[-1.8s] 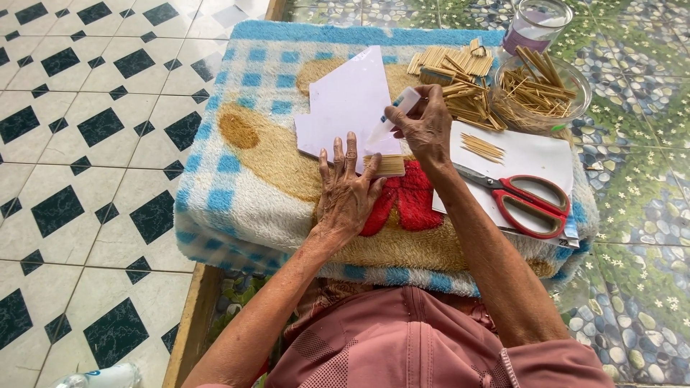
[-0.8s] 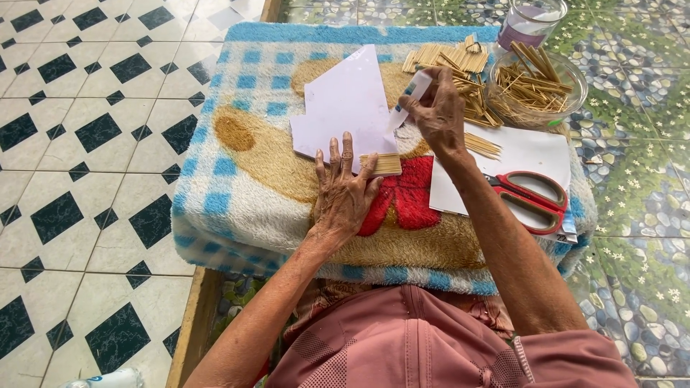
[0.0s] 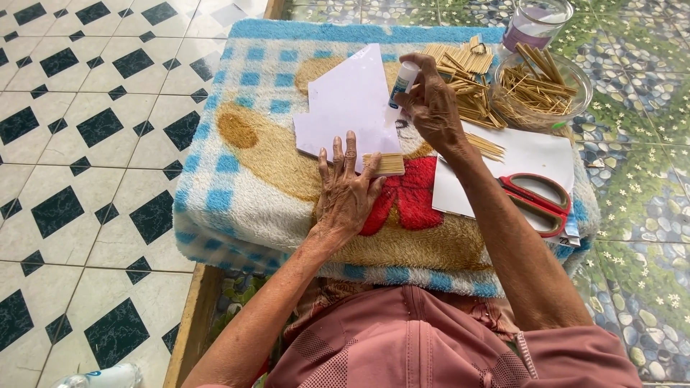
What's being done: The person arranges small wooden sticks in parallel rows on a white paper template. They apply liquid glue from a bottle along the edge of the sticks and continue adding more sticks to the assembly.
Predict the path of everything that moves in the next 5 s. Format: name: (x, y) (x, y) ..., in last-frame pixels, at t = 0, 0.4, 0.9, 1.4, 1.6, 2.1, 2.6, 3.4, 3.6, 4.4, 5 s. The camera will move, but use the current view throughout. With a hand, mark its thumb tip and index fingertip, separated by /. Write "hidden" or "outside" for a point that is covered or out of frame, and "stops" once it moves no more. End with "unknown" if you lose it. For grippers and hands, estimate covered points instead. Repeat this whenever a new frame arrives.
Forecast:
small white glue bottle with blue label: (402, 86) (403, 83) (401, 82) (389, 97) (395, 97) (410, 90) (396, 100) (428, 96) (495, 56) (550, 77) (561, 72)
right hand: (400, 100)/(406, 63) (402, 89)/(409, 59) (398, 90)/(407, 59) (384, 104)/(398, 76) (389, 95)/(411, 74) (402, 88)/(426, 69) (393, 94)/(416, 76) (429, 81)/(454, 71) (501, 38)/(514, 27) (561, 71)/(554, 60) (579, 72)/(576, 71)

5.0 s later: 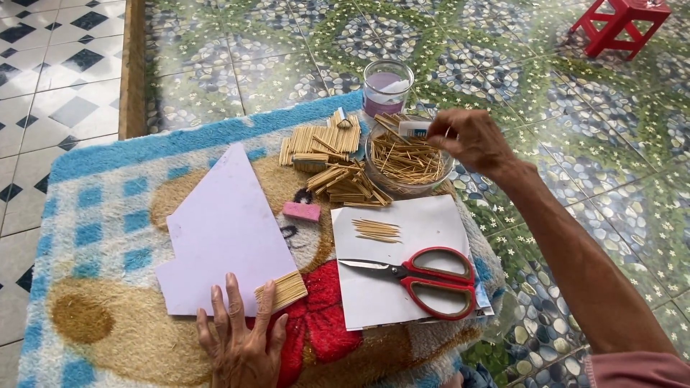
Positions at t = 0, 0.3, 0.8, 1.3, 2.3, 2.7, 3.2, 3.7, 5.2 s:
right hand: (435, 140)/(432, 141) (412, 174)/(414, 173) (385, 223)/(384, 221) (388, 225)/(389, 226) (269, 271)/(271, 273) (270, 275)/(271, 275) (271, 271)/(270, 273) (272, 271)/(262, 265) (302, 262)/(298, 261)

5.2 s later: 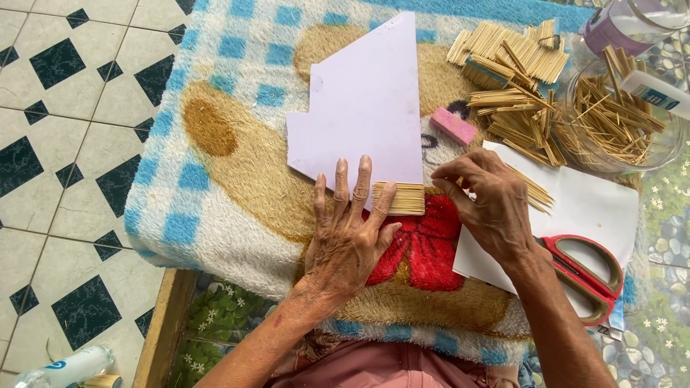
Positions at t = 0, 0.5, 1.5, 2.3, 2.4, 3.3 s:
right hand: (440, 179)/(438, 176) (436, 180)/(436, 180) (427, 187)/(417, 178) (413, 199)/(405, 183) (414, 199)/(405, 182) (653, 211)/(660, 187)

